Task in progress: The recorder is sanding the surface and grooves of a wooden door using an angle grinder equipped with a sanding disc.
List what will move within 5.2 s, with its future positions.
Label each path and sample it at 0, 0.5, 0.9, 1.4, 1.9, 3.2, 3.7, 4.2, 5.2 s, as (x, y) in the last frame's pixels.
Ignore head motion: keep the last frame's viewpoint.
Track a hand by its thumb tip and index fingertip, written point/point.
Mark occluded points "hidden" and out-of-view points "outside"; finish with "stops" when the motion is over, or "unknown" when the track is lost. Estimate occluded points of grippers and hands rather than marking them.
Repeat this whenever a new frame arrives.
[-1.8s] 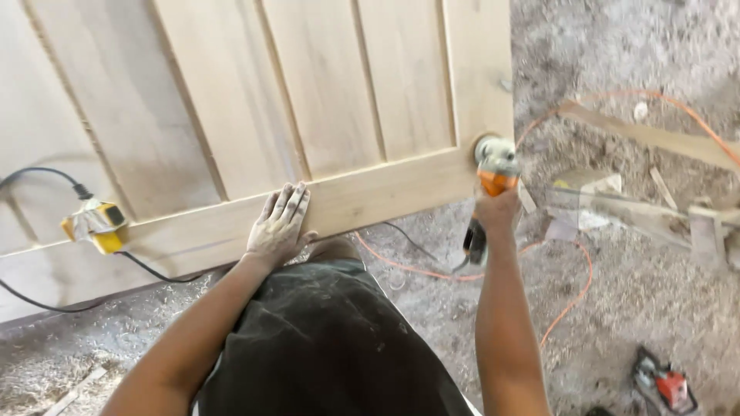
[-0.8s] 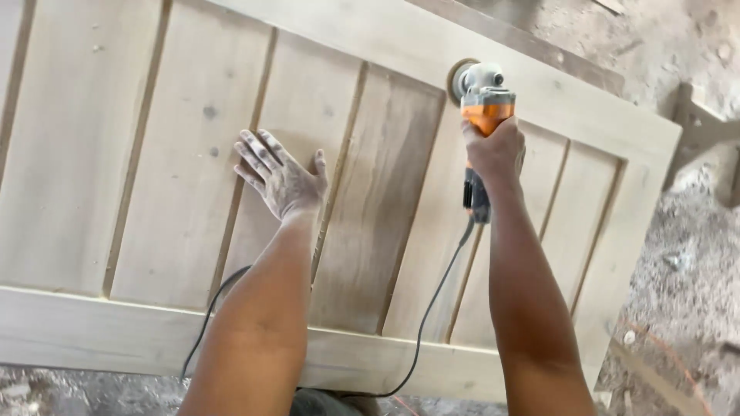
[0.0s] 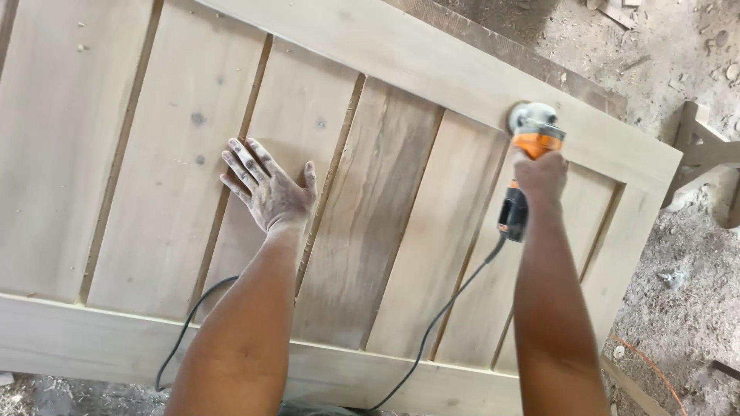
orange and grey angle grinder: (532, 155) (427, 108) (456, 93) (459, 60) (513, 98) (643, 161) (701, 193) (650, 201) (481, 105)
left hand: (309, 165)/(243, 141) (309, 165)/(244, 141) (307, 160)/(242, 134) (306, 157)/(240, 129) (301, 157)/(233, 128) (276, 161)/(230, 160) unknown
right hand: (516, 150)/(533, 158) (409, 109)/(435, 105) (431, 90)/(449, 90) (440, 67)/(469, 64) (495, 102)/(521, 102) (628, 167)/(641, 164) (687, 187)/(698, 187) (637, 196)/(652, 201) (462, 107)/(483, 110)

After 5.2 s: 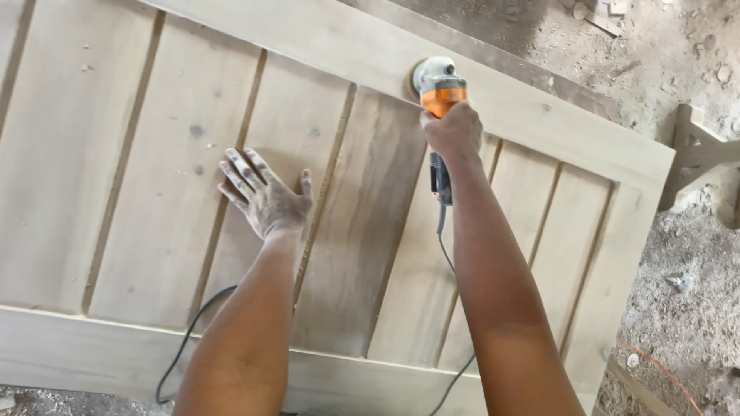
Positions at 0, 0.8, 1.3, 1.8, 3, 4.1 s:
orange and grey angle grinder: (443, 112) (485, 137) (571, 165) (637, 181) (477, 113) (335, 97)
left hand: (306, 174)/(238, 149) (302, 167)/(236, 142) (292, 164)/(228, 142) (278, 166)/(235, 168) (326, 187)/(265, 158) (64, 133)/outside
right hand: (423, 115)/(446, 117) (468, 139)/(493, 141) (555, 164)/(575, 168) (621, 184)/(638, 187) (461, 109)/(480, 119) (312, 101)/(338, 102)

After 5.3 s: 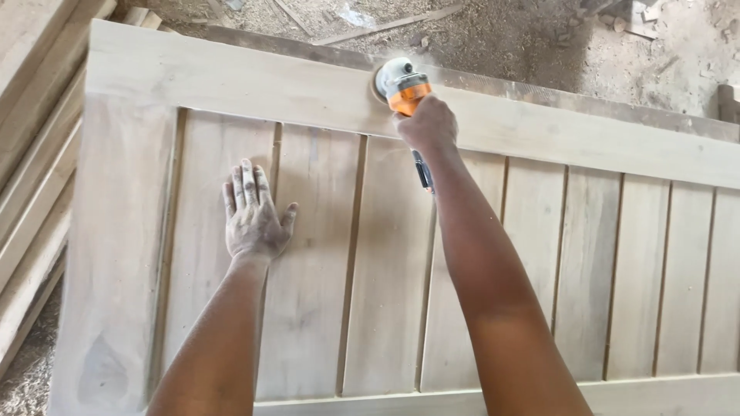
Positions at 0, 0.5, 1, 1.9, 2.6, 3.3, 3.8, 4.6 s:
orange and grey angle grinder: (409, 107) (502, 132) (578, 164) (433, 147) (384, 126) (524, 157) (593, 172) (473, 132)
left hand: (294, 205)/(253, 166) (277, 202)/(234, 162) (281, 205)/(240, 161) (316, 200)/(276, 161) (318, 201)/(277, 162) (320, 199)/(280, 162) (313, 202)/(273, 163) (324, 202)/(282, 163)
right hand: (396, 117)/(421, 111) (485, 137)/(508, 141) (562, 164)/(578, 171) (414, 153)/(440, 153) (370, 135)/(395, 128) (508, 161)/(527, 162) (578, 169)/(595, 176) (455, 135)/(475, 134)

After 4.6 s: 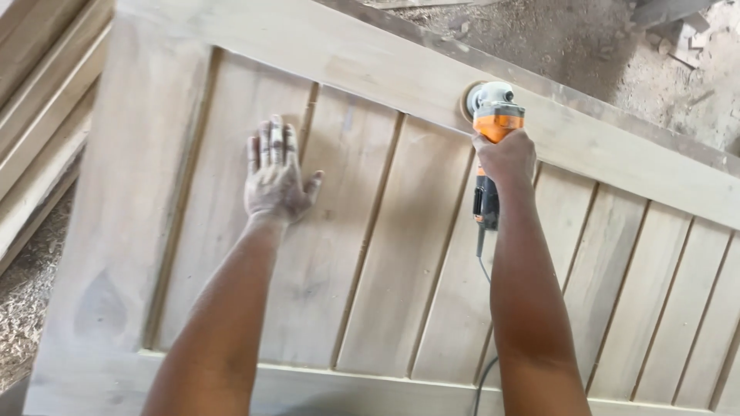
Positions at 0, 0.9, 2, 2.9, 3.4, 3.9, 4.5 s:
orange and grey angle grinder: (495, 136) (334, 103) (469, 144) (300, 59) (217, 42) (172, 16) (151, 23)
left hand: (320, 176)/(283, 124) (154, 180)/(101, 148) (56, 139)/(22, 123) (87, 145)/(68, 138) (82, 149)/(70, 150) (73, 153)/(67, 159) (67, 145)/(67, 152)
right hand: (475, 136)/(496, 139) (316, 110)/(352, 105) (448, 140)/(469, 151) (276, 66)/(310, 73) (196, 52)/(232, 55) (149, 24)/(190, 30) (127, 31)/(169, 29)

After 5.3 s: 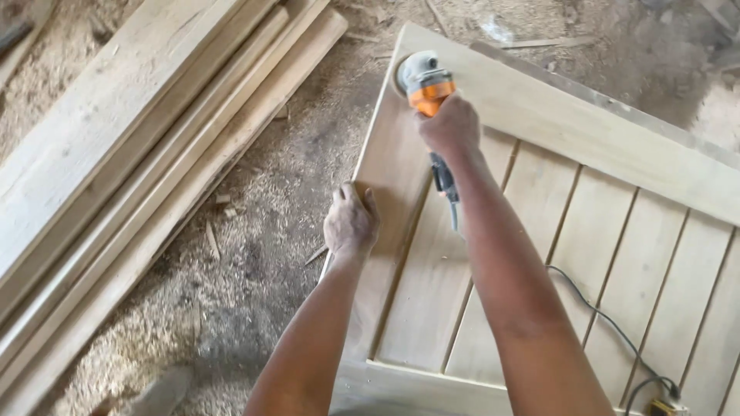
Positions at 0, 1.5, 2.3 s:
orange and grey angle grinder: (431, 104) (447, 96) (559, 156)
right hand: (418, 114)/(445, 107) (433, 106)/(460, 104) (543, 156)/(564, 165)

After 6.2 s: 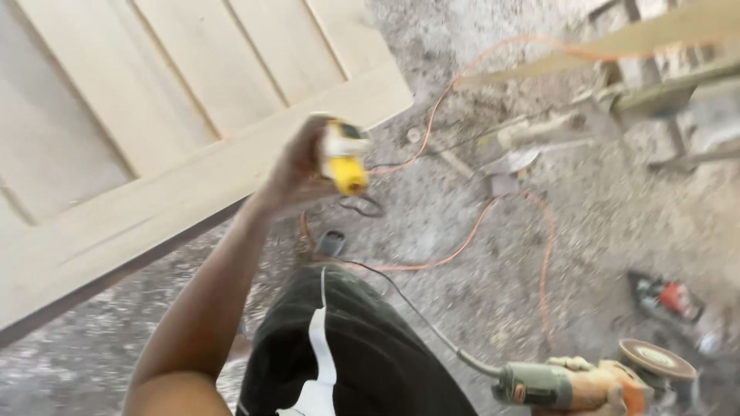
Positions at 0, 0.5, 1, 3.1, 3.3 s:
orange and grey angle grinder: (595, 387) (724, 220) (662, 43) hidden outside
yellow extension socket box with cord: (345, 156) hidden hidden (288, 71) (285, 208)
left hand: (359, 185)/(349, 120) outside outside (292, 116)/(293, 94) (280, 209)/(284, 218)
right hand: outside/(576, 399) outside/(723, 217) (692, 34)/(659, 35) outside outside

